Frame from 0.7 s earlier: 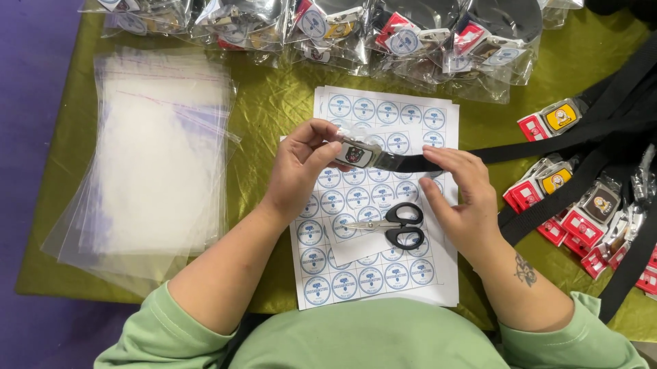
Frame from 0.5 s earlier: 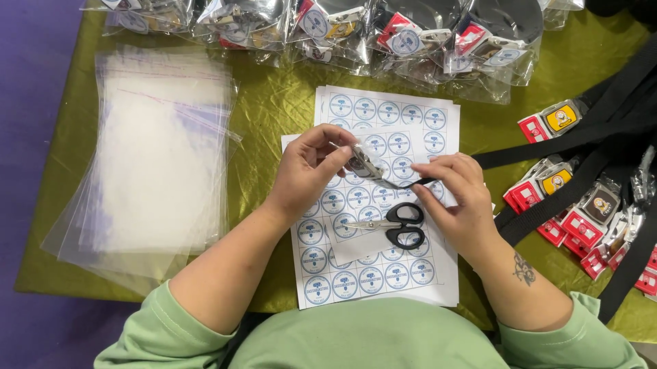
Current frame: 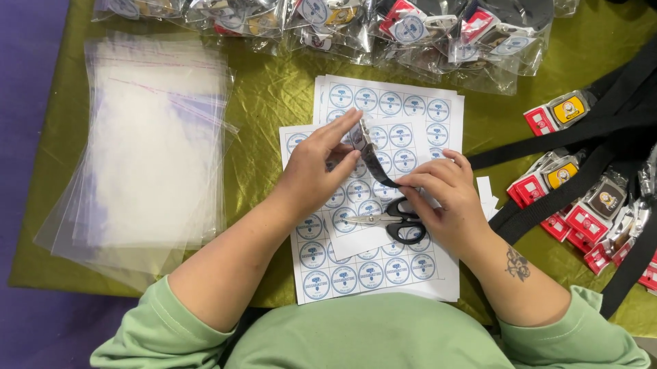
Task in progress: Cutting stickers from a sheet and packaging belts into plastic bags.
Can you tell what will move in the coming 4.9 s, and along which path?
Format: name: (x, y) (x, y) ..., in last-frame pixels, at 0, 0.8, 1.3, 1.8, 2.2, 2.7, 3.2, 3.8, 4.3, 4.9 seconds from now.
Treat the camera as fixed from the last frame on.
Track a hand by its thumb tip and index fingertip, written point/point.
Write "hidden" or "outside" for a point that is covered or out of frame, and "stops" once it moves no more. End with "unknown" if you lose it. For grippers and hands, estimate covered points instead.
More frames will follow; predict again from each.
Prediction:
black belt with plastic-wrapped metal buckle: (390, 182) (386, 192) (374, 195) (370, 197) (359, 190) (366, 182) (374, 200) (383, 188) (284, 210) (276, 186)
left hand: (354, 155)/(362, 117) (384, 188)/(369, 187) (368, 174)/(345, 172) (370, 199)/(363, 197) (364, 194)/(352, 182) (356, 181)/(346, 180) (369, 199)/(357, 204) (374, 186)/(371, 187) (386, 193)/(385, 197) (363, 190)/(359, 190)
right hand: (402, 187)/(398, 180) (394, 194)/(394, 188) (407, 188)/(397, 184) (395, 199)/(387, 193) (409, 185)/(402, 179) (418, 179)/(407, 171) (423, 174)/(417, 162) (417, 182)/(411, 176) (417, 182)/(411, 177) (445, 168)/(436, 164)

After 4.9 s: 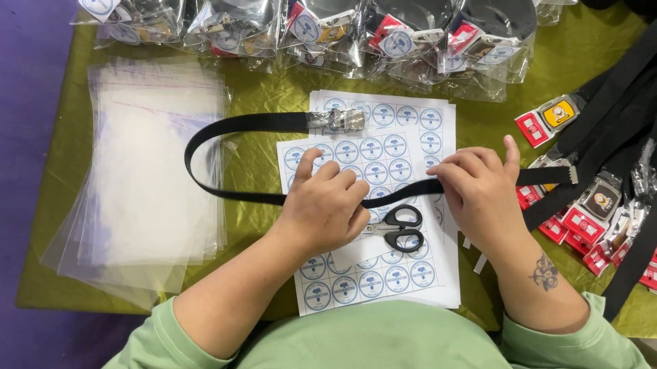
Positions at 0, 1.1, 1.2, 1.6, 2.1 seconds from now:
black belt with plastic-wrapped metal buckle: (275, 199) (276, 209) (276, 213) (276, 216) (269, 210)
left hand: (360, 201)/(356, 200) (365, 205)/(366, 206) (365, 206)/(368, 208) (368, 209)/(368, 212) (368, 191)/(370, 159)
right hand: (440, 175)/(431, 172) (423, 200)/(425, 201) (418, 192)/(432, 199) (458, 169)/(468, 132) (443, 176)/(429, 164)

